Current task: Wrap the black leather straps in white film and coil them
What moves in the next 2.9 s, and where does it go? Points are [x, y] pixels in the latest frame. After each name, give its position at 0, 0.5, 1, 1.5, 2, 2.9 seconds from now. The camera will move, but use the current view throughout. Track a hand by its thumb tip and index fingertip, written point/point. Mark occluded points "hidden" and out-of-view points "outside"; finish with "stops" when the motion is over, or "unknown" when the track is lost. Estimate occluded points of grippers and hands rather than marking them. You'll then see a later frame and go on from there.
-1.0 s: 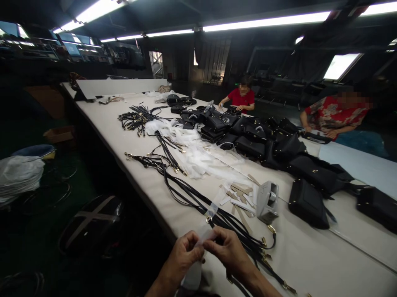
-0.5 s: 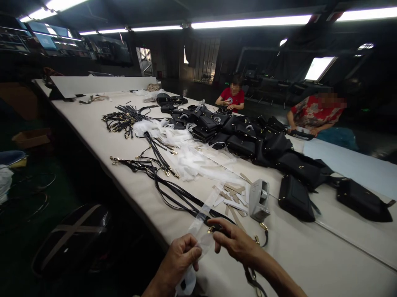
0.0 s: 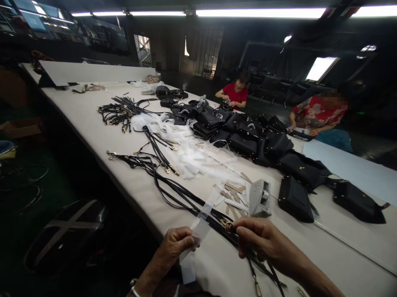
black leather strap with gold clasps: [233, 229] [219, 240] [219, 233] [217, 236] [222, 235] [219, 245]
white film sleeve: [195, 235] [195, 234] [197, 230] [199, 231] [200, 233] [204, 240]
left hand: [198, 238]/[197, 246] [199, 236]/[203, 241] [200, 233]/[203, 239] [202, 233]/[207, 235] [203, 234]/[207, 236] [209, 243]/[212, 241]
right hand: [234, 226]/[228, 236] [221, 236]/[212, 242] [220, 230]/[213, 237] [218, 235]/[214, 244] [223, 231]/[219, 240] [223, 245]/[218, 250]

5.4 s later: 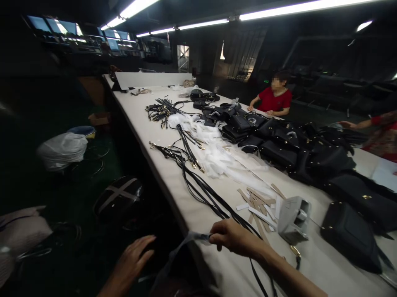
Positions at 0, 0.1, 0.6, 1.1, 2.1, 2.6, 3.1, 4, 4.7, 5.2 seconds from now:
black leather strap with gold clasps: [210, 238] [205, 240] [223, 234] [227, 235] [230, 247] [232, 242] [230, 236] [235, 231] [271, 204] [298, 204]
white film sleeve: [183, 245] [195, 243] [212, 232] [223, 235] [223, 246] [215, 237] [205, 233] [229, 231] [261, 204] [280, 204]
right hand: [214, 240]/[212, 245] [211, 244]/[207, 247] [230, 236]/[231, 246] [232, 236]/[234, 245] [235, 249]/[237, 253] [241, 250]/[239, 256] [258, 252]/[249, 248] [240, 231]/[246, 244] [280, 213]/[286, 224] [315, 211]/[324, 221]

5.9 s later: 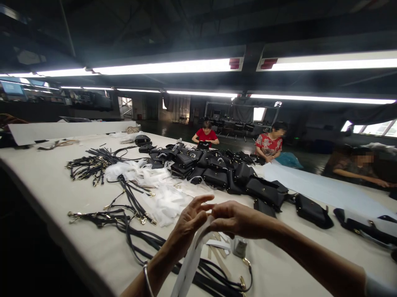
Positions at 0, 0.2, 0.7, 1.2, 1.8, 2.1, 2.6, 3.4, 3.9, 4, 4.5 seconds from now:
black leather strap with gold clasps: [202, 235] [213, 234] [218, 239] [224, 241] [213, 236] [216, 234] [204, 264] [205, 270] [206, 229] [211, 218] [207, 268]
white film sleeve: [194, 252] [209, 239] [217, 239] [225, 231] [212, 234] [217, 229] [204, 264] [206, 267] [206, 225] [212, 215] [207, 266]
left hand: [207, 213]/[214, 204] [212, 231]/[217, 253] [212, 238]/[214, 244] [219, 258]/[226, 276] [209, 238]/[210, 262] [210, 257]/[219, 263] [199, 250]/[196, 261] [191, 279]/[190, 271] [192, 246]/[199, 252] [205, 256]/[210, 257] [201, 284]/[196, 288]
right hand: [209, 228]/[215, 233] [220, 227]/[222, 229] [221, 236]/[216, 258] [224, 224]/[216, 224] [219, 229]/[210, 242] [223, 206]/[217, 202] [206, 265]/[202, 290] [207, 291]/[210, 292] [215, 210]/[204, 210] [216, 208]/[208, 202] [203, 287]/[203, 289]

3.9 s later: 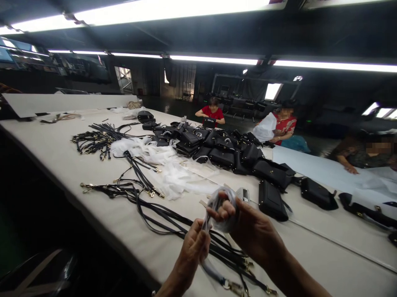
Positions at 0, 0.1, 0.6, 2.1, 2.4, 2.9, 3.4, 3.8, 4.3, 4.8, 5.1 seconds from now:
black leather strap with gold clasps: [222, 213] [227, 202] [215, 240] [201, 258] [200, 257] [200, 252] [199, 247] [199, 242] [209, 245] [211, 246] [214, 252]
white film sleeve: [222, 210] [228, 199] [215, 238] [201, 257] [200, 256] [200, 250] [200, 244] [200, 239] [210, 243] [211, 244] [215, 250]
brown and white cardboard strip: hidden hidden hidden hidden hidden hidden [222, 217] [223, 220] [214, 247] [202, 243] [204, 245]
left hand: [205, 227]/[210, 230] [219, 238]/[222, 236] [209, 252]/[204, 255] [194, 274]/[201, 275] [195, 278]/[200, 275] unknown
right hand: [238, 198]/[222, 195] [237, 194]/[227, 187] [210, 254]/[211, 255] [203, 282]/[204, 277] [199, 283]/[200, 275] [221, 218]/[221, 220] [221, 216]/[223, 213] [227, 223]/[226, 228] [212, 242]/[214, 254] [212, 252]/[205, 256] [210, 256]/[209, 259]

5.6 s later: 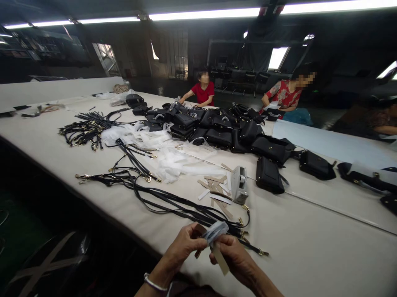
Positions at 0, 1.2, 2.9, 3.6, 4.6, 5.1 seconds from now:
black leather strap with gold clasps: [215, 233] [214, 217] [217, 198] [220, 198] [208, 218] [203, 143]
white film sleeve: [215, 231] [215, 216] [217, 197] [221, 197] [209, 217] [204, 143]
brown and white cardboard strip: [218, 256] [204, 227] [212, 198] [217, 204] [203, 221] hidden
left hand: [210, 245]/[206, 239] [201, 226]/[202, 228] [213, 196]/[211, 198] [219, 206]/[215, 205] [201, 222]/[203, 223] unknown
right hand: [214, 243]/[209, 247] [206, 227]/[207, 227] unknown

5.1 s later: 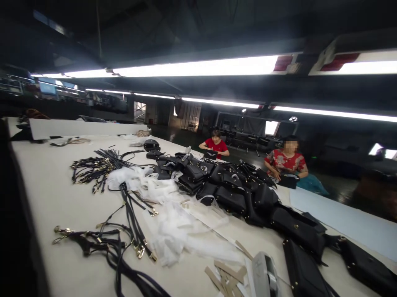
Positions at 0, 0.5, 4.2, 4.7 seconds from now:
black leather strap with gold clasps: [228, 214] [223, 150] hidden hidden
white film sleeve: [228, 213] [223, 150] hidden hidden

